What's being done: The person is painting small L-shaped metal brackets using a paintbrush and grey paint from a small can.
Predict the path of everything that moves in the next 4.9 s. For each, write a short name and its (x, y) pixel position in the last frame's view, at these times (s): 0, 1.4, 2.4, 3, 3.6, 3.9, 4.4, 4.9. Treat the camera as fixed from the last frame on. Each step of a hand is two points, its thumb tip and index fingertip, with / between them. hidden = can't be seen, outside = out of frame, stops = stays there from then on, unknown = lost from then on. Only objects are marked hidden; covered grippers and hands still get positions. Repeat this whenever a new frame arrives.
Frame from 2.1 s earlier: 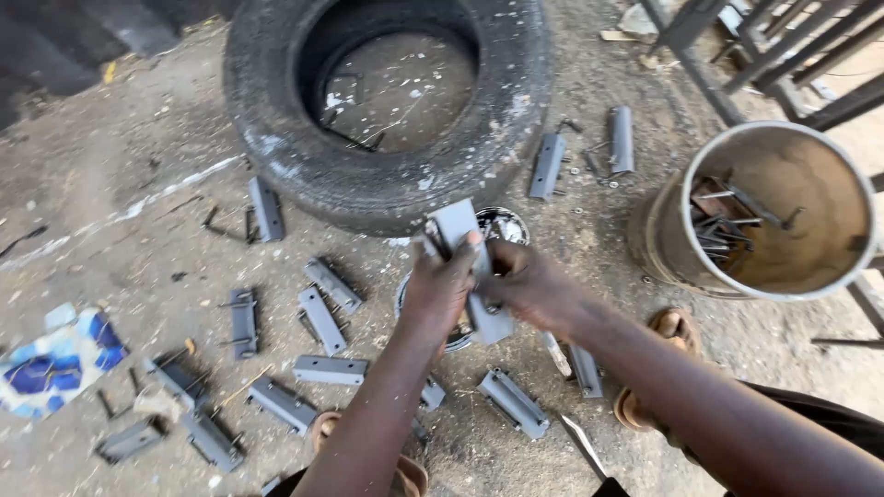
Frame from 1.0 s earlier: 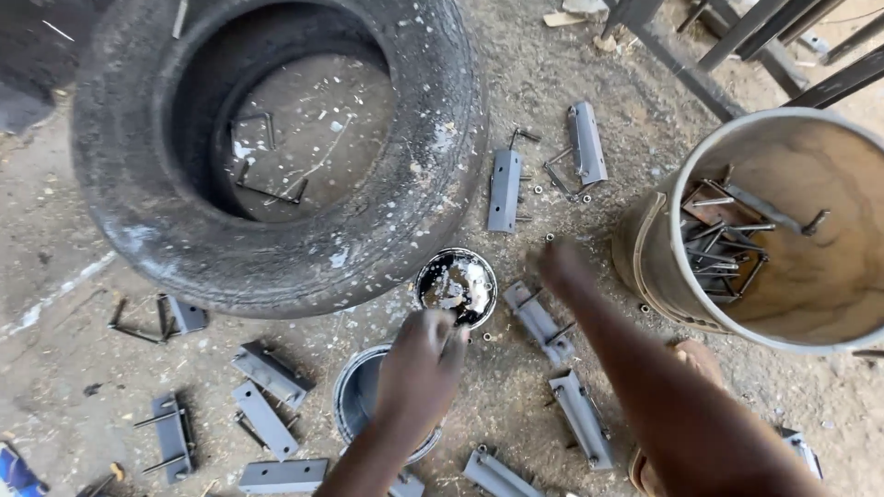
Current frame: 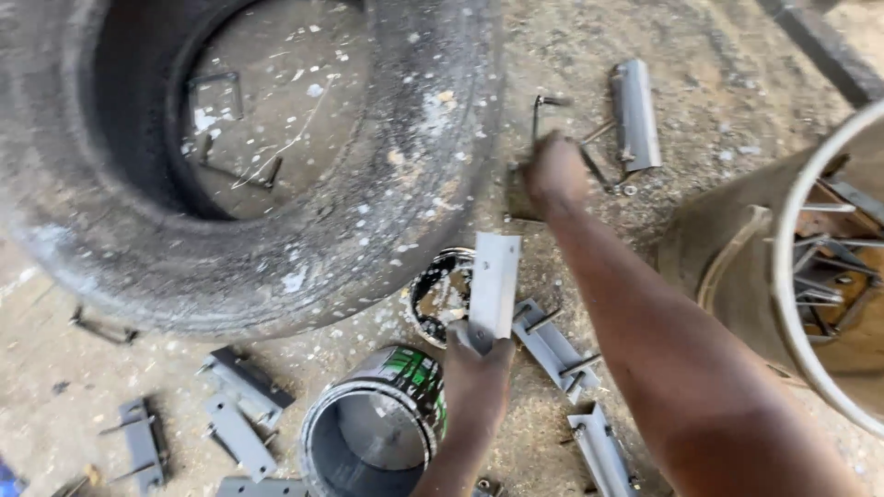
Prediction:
grey angle bracket: (493, 290) (391, 376) outside outside outside outside outside outside
flat metal strap with two bolts: (519, 193) hidden outside outside outside outside outside outside
left hand: (508, 353)/(491, 334) (401, 440)/(385, 373) outside/(291, 470) outside/(255, 491) outside outside outside outside/(279, 485)
right hand: (539, 165)/(543, 151) (543, 263)/(537, 226) outside outside outside unknown

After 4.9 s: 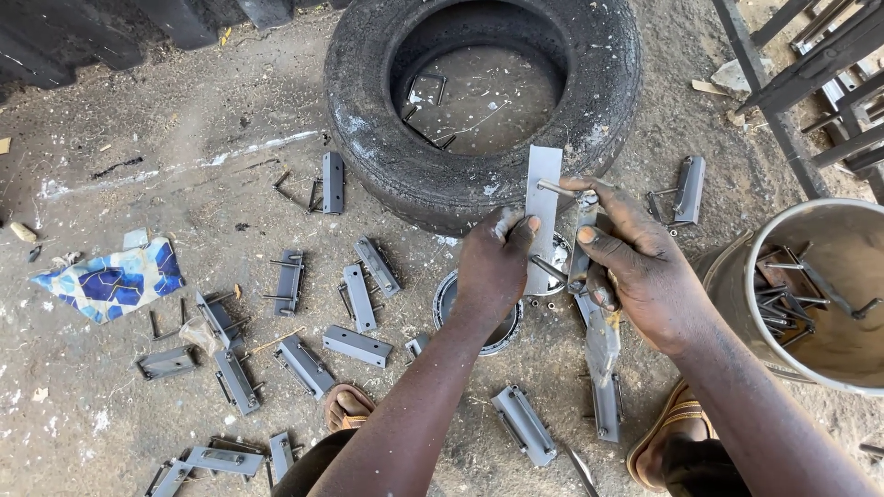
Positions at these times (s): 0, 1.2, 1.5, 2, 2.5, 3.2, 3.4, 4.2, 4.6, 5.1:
paintbrush with yellow and green handle: (606, 329) (610, 331) (600, 310) (580, 337) (594, 309) (587, 319) (592, 325) (604, 340) (599, 329) (581, 342)
grey angle bracket: (540, 218) (526, 213) (521, 204) (543, 190) (548, 197) (550, 205) (584, 191) (546, 204) (563, 208) (525, 202)
flat metal strap with two bolts: (584, 237) (580, 242) (596, 219) (554, 240) (582, 245) (589, 240) (567, 236) (591, 254) (593, 237) (549, 217)
left hand: (538, 221)/(536, 221) (517, 222)/(521, 225) (512, 213)/(520, 208) (528, 223)/(531, 224) (527, 221)/(532, 220) (536, 219)/(537, 223) (553, 231)/(550, 226) (529, 212)/(535, 225) (545, 217)/(548, 242) (519, 211)/(524, 235)
right hand: (578, 229)/(562, 183) (585, 241)/(574, 207) (598, 213)/(577, 188) (547, 248)/(528, 215) (605, 211)/(571, 189) (607, 202)/(586, 187) (581, 222)/(571, 201) (609, 211)/(586, 193) (606, 211)/(600, 184) (544, 235)/(535, 230)

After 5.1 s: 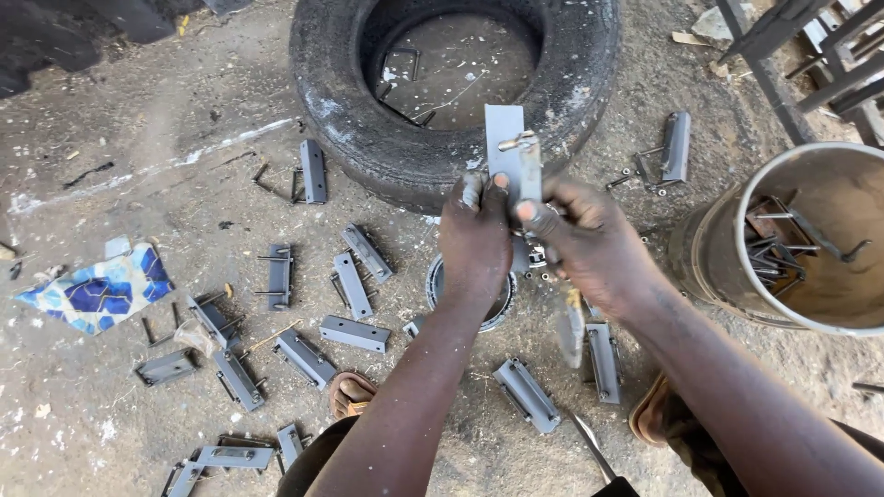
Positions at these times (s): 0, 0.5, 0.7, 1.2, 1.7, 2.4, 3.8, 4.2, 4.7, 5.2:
paintbrush with yellow and green handle: (572, 311) (594, 318) (647, 270) hidden hidden (589, 330) (567, 320) (572, 306) (593, 315) (588, 316)
grey angle bracket: (506, 173) (514, 209) (491, 207) (477, 217) (488, 208) (497, 209) (511, 204) (520, 176) (499, 210) (504, 214)
flat metal strap with two bolts: (530, 186) (519, 214) (482, 215) (467, 225) (476, 227) hidden hidden hidden hidden hidden
flat metal strap with two bolts: (616, 188) (616, 188) (616, 188) (616, 188) (616, 187) (486, 229) (506, 193) (505, 205) (563, 194) (566, 201)
left hand: (500, 183)/(507, 207) (534, 189)/(526, 210) (490, 173)/(489, 196) (466, 184)/(445, 184) (469, 178)/(480, 193) (462, 163)/(490, 189) (473, 162)/(502, 190) (499, 145)/(518, 178) (466, 166)/(476, 191) (488, 159)/(502, 191)
right hand: (526, 205)/(517, 201) (503, 230)/(522, 190) (579, 173)/(572, 167) (621, 263)/(629, 254) (617, 222)/(609, 223) (575, 208)/(561, 229) (565, 196)/(536, 233) (538, 217)/(534, 240) (586, 193)/(568, 216) (562, 190)/(552, 218)

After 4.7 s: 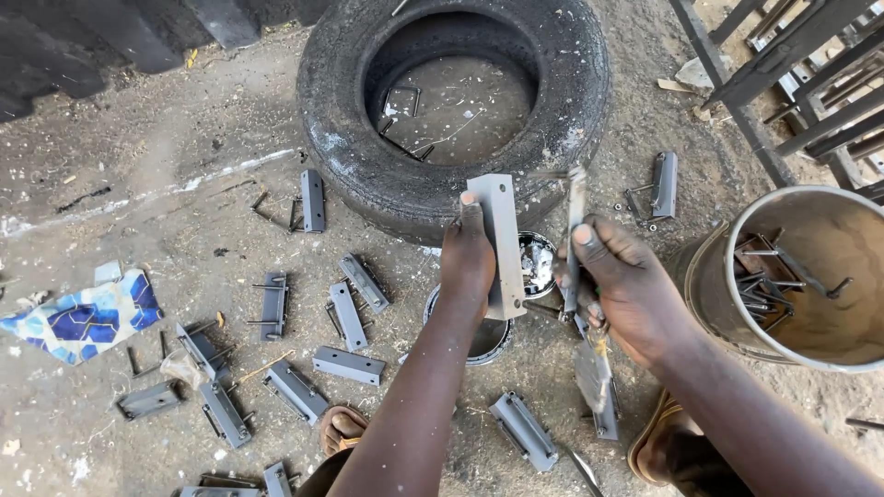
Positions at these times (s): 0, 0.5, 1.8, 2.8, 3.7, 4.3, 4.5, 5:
paintbrush with yellow and green handle: (594, 352) (587, 352) (587, 377) (588, 360) (642, 273) (628, 241) (636, 244) (655, 251)
grey angle bracket: (499, 246) (500, 250) (503, 252) (516, 256) (592, 249) stops
grey angle bracket with bolts: (664, 184) (664, 184) (664, 184) (664, 184) (660, 171) (656, 146) (605, 138) (471, 230)
flat metal strap with two bolts: (575, 240) (553, 243) (527, 255) (527, 253) (596, 252) stops
flat metal strap with two bolts: (633, 204) (633, 204) (633, 204) (633, 204) (633, 204) (633, 204) (633, 204) (619, 191)
left hand: (467, 203)/(474, 226) (488, 197)/(500, 227) (474, 205)/(486, 228) (506, 214)/(504, 240) (510, 262)/(505, 253) (479, 268)/(469, 267) (521, 244)/(510, 222) (465, 262)/(440, 268)
right hand: (584, 232)/(566, 254) (560, 228)/(550, 254) (539, 250)/(525, 264) (508, 269)/(523, 264) (638, 189)/(683, 203) (619, 178)/(636, 182) (560, 192)/(579, 175) (616, 190)/(620, 190)

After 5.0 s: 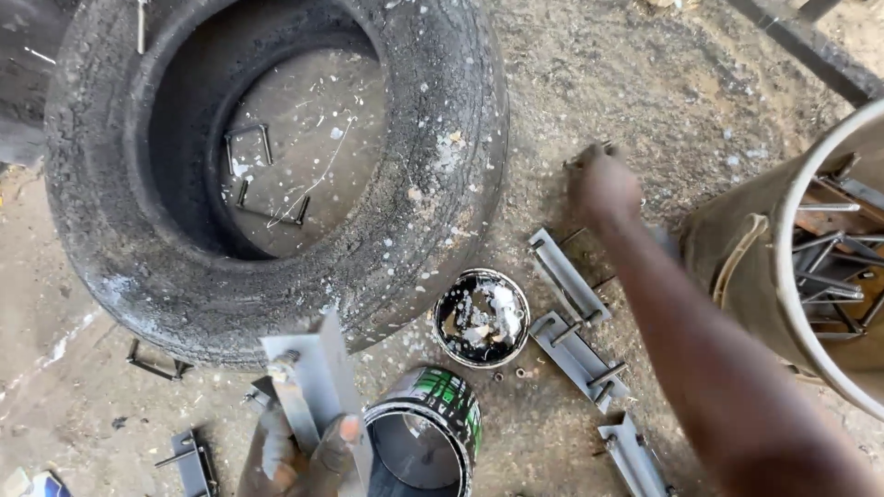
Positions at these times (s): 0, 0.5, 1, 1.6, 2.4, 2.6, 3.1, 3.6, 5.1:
paintbrush with yellow and green handle: (663, 244) (634, 270) outside outside outside outside outside outside hidden
grey angle bracket with bolts: (320, 407) outside hidden outside hidden hidden outside (548, 462) (540, 482)
flat metal strap with two bolts: (580, 173) (580, 184) hidden outside outside outside outside (547, 456) (541, 481)
left hand: (352, 429)/(311, 462) outside/(313, 461) outside outside outside outside outside outside (674, 408)/(636, 369)
right hand: (575, 170)/(584, 165) (564, 166)/(563, 173) outside outside outside outside outside (549, 444)/(559, 439) unknown

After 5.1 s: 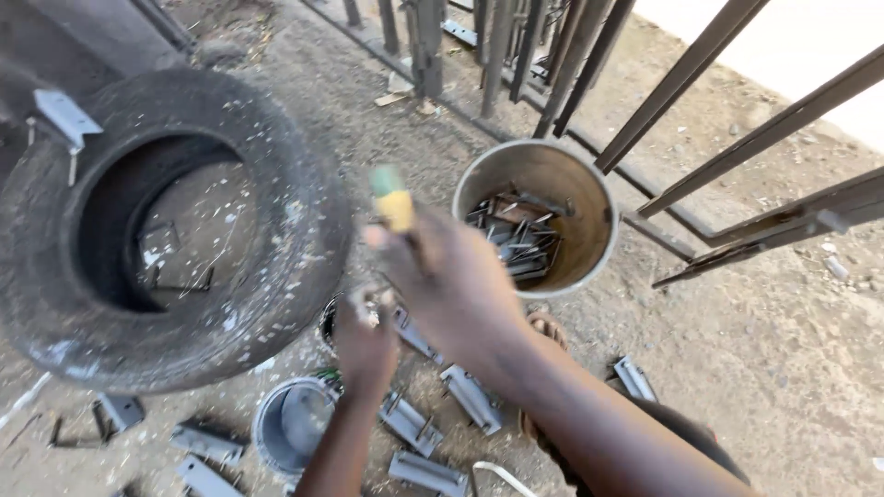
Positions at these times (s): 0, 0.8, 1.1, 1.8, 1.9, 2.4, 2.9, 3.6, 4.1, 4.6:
paintbrush with yellow and green handle: (401, 221) (481, 223) (460, 198) (252, 446) (245, 443) (194, 439) (274, 374) (174, 472) outside outside
rusty angle bracket: (514, 211) (500, 211) (478, 202) (186, 470) (191, 462) (154, 457) (130, 445) (182, 397) outside outside
flat metal strap with two bolts: hidden hidden (470, 199) (181, 482) (189, 473) (162, 458) (272, 417) outside outside outside
left hand: (384, 296)/(375, 288) (507, 232)/(496, 232) (502, 219)/(491, 238) (81, 485)/(159, 423) (135, 450)/(181, 418) (133, 446)/(137, 455) (61, 471)/(124, 441) (159, 433)/(175, 432) outside outside
right hand: (361, 227)/(381, 258) (490, 243)/(505, 235) (460, 212)/(479, 211) outside/(212, 482) outside/(201, 472) (129, 477)/(156, 455) (234, 409)/(263, 395) outside outside outside

